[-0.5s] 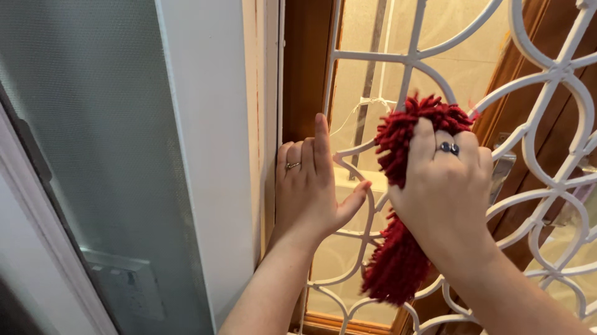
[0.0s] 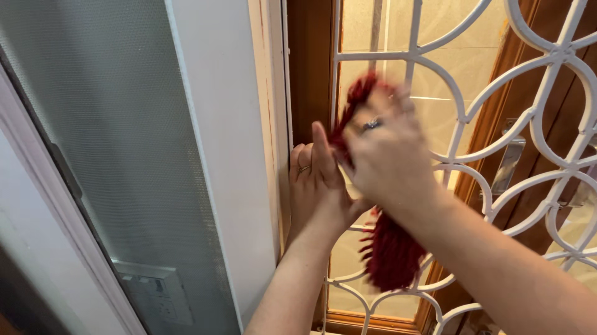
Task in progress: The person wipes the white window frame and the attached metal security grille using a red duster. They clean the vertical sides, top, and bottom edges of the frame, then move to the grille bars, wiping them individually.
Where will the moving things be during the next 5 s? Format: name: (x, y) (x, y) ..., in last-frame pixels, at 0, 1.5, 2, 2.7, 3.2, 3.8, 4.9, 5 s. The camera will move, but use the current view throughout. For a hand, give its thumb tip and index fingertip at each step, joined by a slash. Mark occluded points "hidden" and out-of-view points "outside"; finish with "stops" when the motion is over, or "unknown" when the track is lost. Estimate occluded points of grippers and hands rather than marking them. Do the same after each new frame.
red shaggy duster: (382, 200) (348, 222) (445, 303) (533, 266) (450, 214) (456, 191) (548, 199) (578, 202)
left hand: (383, 197)/(312, 126) (348, 259)/(325, 216) outside/(445, 281) (463, 247)/(421, 200) (415, 198)/(383, 164) (410, 204)/(381, 165) (451, 228)/(436, 185) (480, 242)/(468, 191)
right hand: (347, 144)/(356, 122) (352, 249)/(351, 223) (437, 296)/(446, 277) (529, 252)/(570, 234) (443, 174)/(472, 168) (442, 166)/(457, 151) (546, 160)/(563, 147) outside

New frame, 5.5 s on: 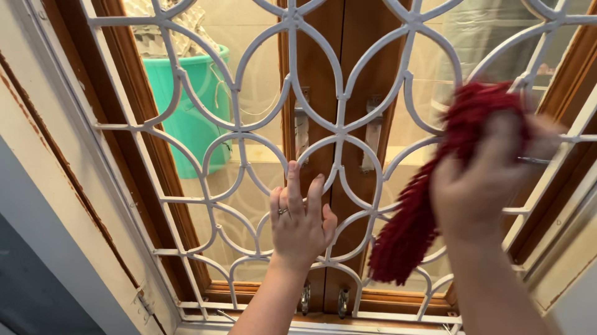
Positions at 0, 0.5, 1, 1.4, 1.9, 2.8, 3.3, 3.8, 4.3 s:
red shaggy duster: (438, 167) (449, 187) (488, 173) (489, 203) (446, 214) (459, 206) (406, 216) (500, 255) (460, 238)
left hand: (323, 203)/(315, 176) (349, 218)/(324, 187) (369, 236)/(357, 203) (366, 232)/(361, 199) (363, 232)/(362, 199) (362, 235)/(364, 199) (365, 230)/(366, 197) (361, 233)/(363, 198) (359, 234)/(362, 199)
right hand: (459, 147)/(489, 105) (444, 178)/(457, 156) (503, 148)/(521, 121) (494, 203)/(502, 174) (427, 164)/(472, 142) (467, 193)/(478, 175) (399, 191)/(437, 169) (498, 248)/(517, 235) (470, 247)/(467, 215)

